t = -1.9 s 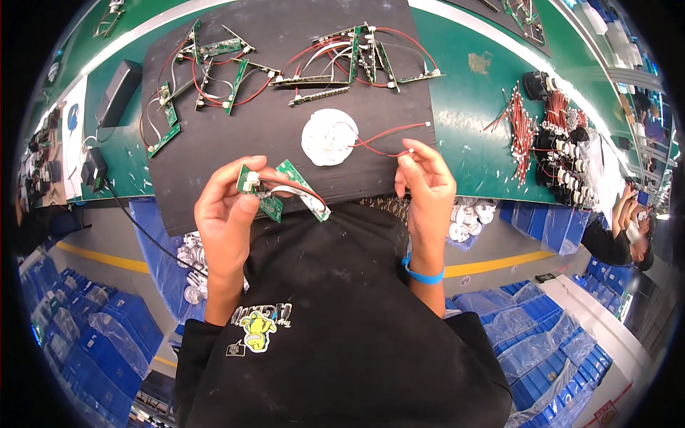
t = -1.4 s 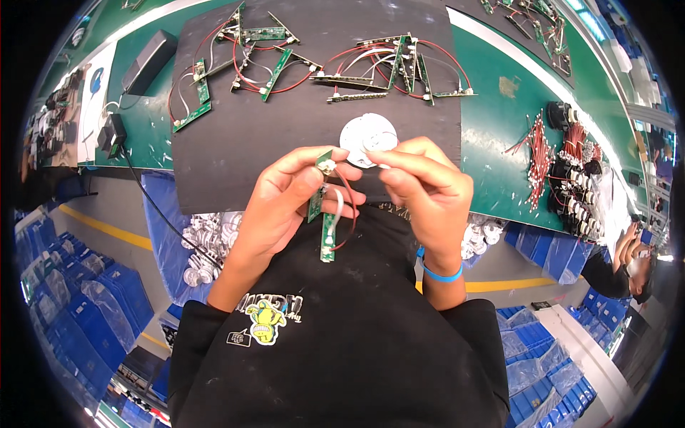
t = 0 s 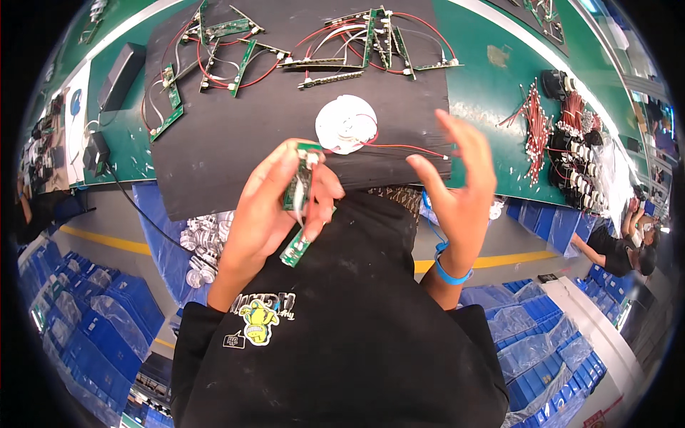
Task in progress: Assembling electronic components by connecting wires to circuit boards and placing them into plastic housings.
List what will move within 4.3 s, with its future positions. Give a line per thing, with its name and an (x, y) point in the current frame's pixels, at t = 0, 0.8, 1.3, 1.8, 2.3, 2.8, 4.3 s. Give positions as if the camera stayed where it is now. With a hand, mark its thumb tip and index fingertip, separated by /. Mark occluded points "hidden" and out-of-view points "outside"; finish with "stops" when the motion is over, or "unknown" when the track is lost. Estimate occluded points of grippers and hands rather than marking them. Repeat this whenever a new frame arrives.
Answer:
white round plastic housing with red wires: (346, 124) (346, 124) (346, 124) (346, 124) (346, 124) (341, 142) hidden
wired green circuit board set: (301, 198) (314, 181) (322, 196) (323, 196) (323, 198) (313, 146) hidden
left hand: (289, 150)/(326, 148) (287, 142)/(336, 128) (310, 152)/(342, 136) (318, 151)/(347, 140) (316, 155)/(336, 146) (327, 162)/(329, 125) (251, 235)/(234, 227)
right hand: (422, 150)/(441, 122) (348, 166)/(346, 145) (346, 166)/(345, 154) (346, 180)/(351, 164) (348, 166)/(351, 161) (370, 170)/(377, 151) (432, 122)/(433, 149)

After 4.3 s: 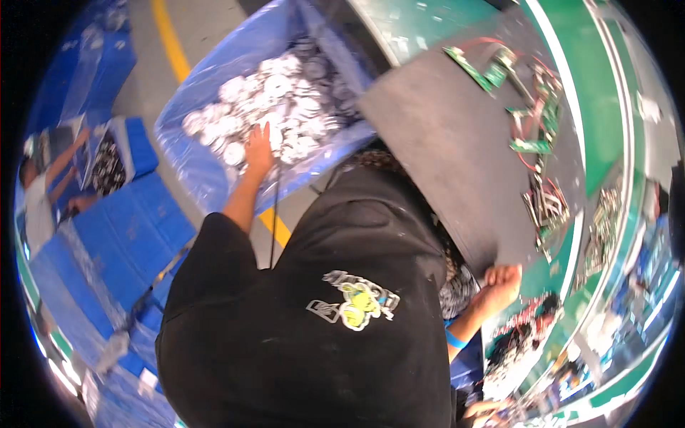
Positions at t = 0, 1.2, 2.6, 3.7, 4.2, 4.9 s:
white round plastic housing with red wires: hidden (174, 112) (544, 202) stops
wired green circuit board set: (538, 217) (516, 209) (542, 265) (496, 233) (519, 239) (517, 233)
left hand: (267, 152)/(263, 130) (165, 117)/(169, 105) (525, 259)/(556, 208) (486, 211)/(488, 209) (515, 205)/(514, 208) (515, 203)/(517, 198)
right hand: (517, 264)/(505, 276) (495, 225)/(506, 227) (545, 273)/(551, 262) (523, 205)/(528, 200) (568, 238)/(570, 213) (522, 221)/(534, 219)

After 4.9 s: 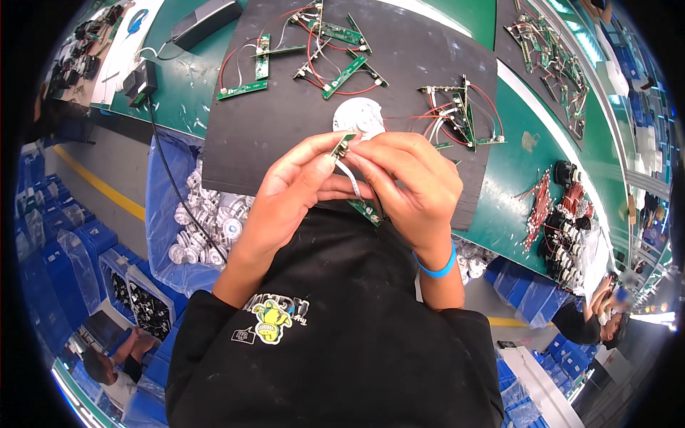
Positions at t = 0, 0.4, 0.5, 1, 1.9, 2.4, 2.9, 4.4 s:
wired green circuit board set: (351, 177) (352, 177) (351, 177) (344, 200) (329, 171) (337, 161) (343, 166) hidden
left hand: (325, 154)/(351, 140) (332, 165)/(354, 148) (334, 166)/(353, 148) (331, 181)/(351, 166) (287, 140)/(329, 128) (314, 128)/(354, 116) (329, 144)/(350, 121) outside
right hand: (360, 157)/(363, 146) (365, 169)/(368, 157) (364, 170)/(367, 157) (358, 179)/(358, 160) (452, 124)/(459, 114) (366, 141)/(367, 130) (358, 148)/(358, 136) (322, 175)/(335, 134)

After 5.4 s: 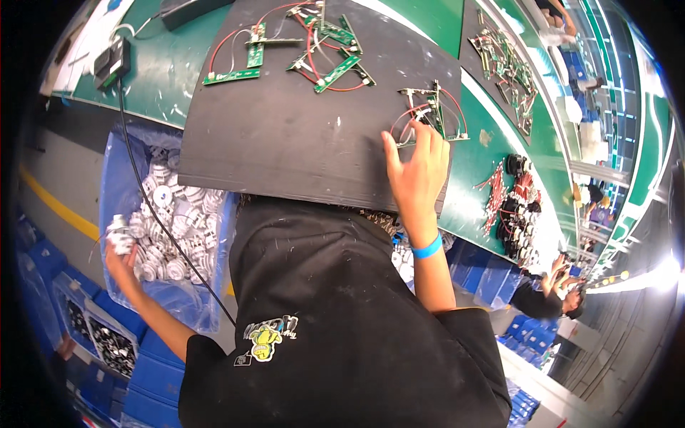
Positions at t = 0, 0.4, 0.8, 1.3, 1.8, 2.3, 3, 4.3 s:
white round plastic housing with red wires: (120, 235) (251, 171) (346, 120) (352, 120) stops
wired green circuit board set: (412, 128) (406, 139) (434, 147) (423, 190) (329, 152) (366, 138) (371, 164) (320, 151)
left hand: (109, 243)/(111, 237) (264, 200)/(238, 113) (351, 142)/(348, 80) (397, 165)/(404, 150) (292, 137)/(307, 122) (349, 103)/(367, 99) (360, 132)/(363, 127) (301, 98)/(327, 93)
right hand: (389, 139)/(411, 126) (407, 127)/(428, 123) (438, 138)/(438, 136) (430, 210)/(426, 204) (370, 58)/(362, 54) (412, 98)/(417, 86) (387, 140)/(392, 129) (389, 174)/(392, 159)

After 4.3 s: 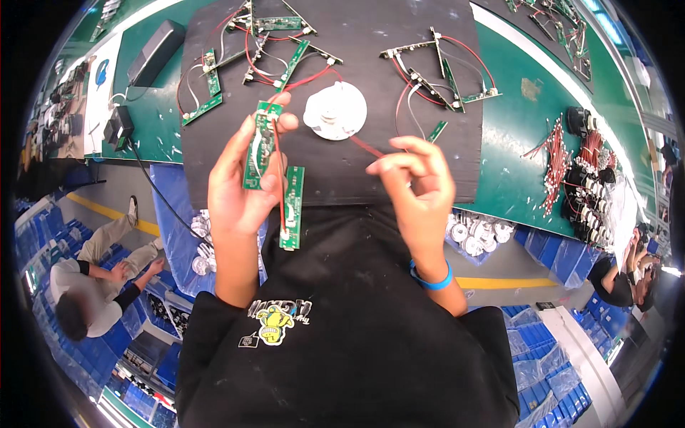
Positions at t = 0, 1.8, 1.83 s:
wired green circuit board set: (272, 169) (326, 184) (326, 184)
left hand: (241, 121)/(281, 95) (309, 146)/(326, 116) (309, 145)/(326, 115)
right hand: (382, 167)/(387, 146) (343, 160)/(348, 150) (340, 160)/(345, 150)

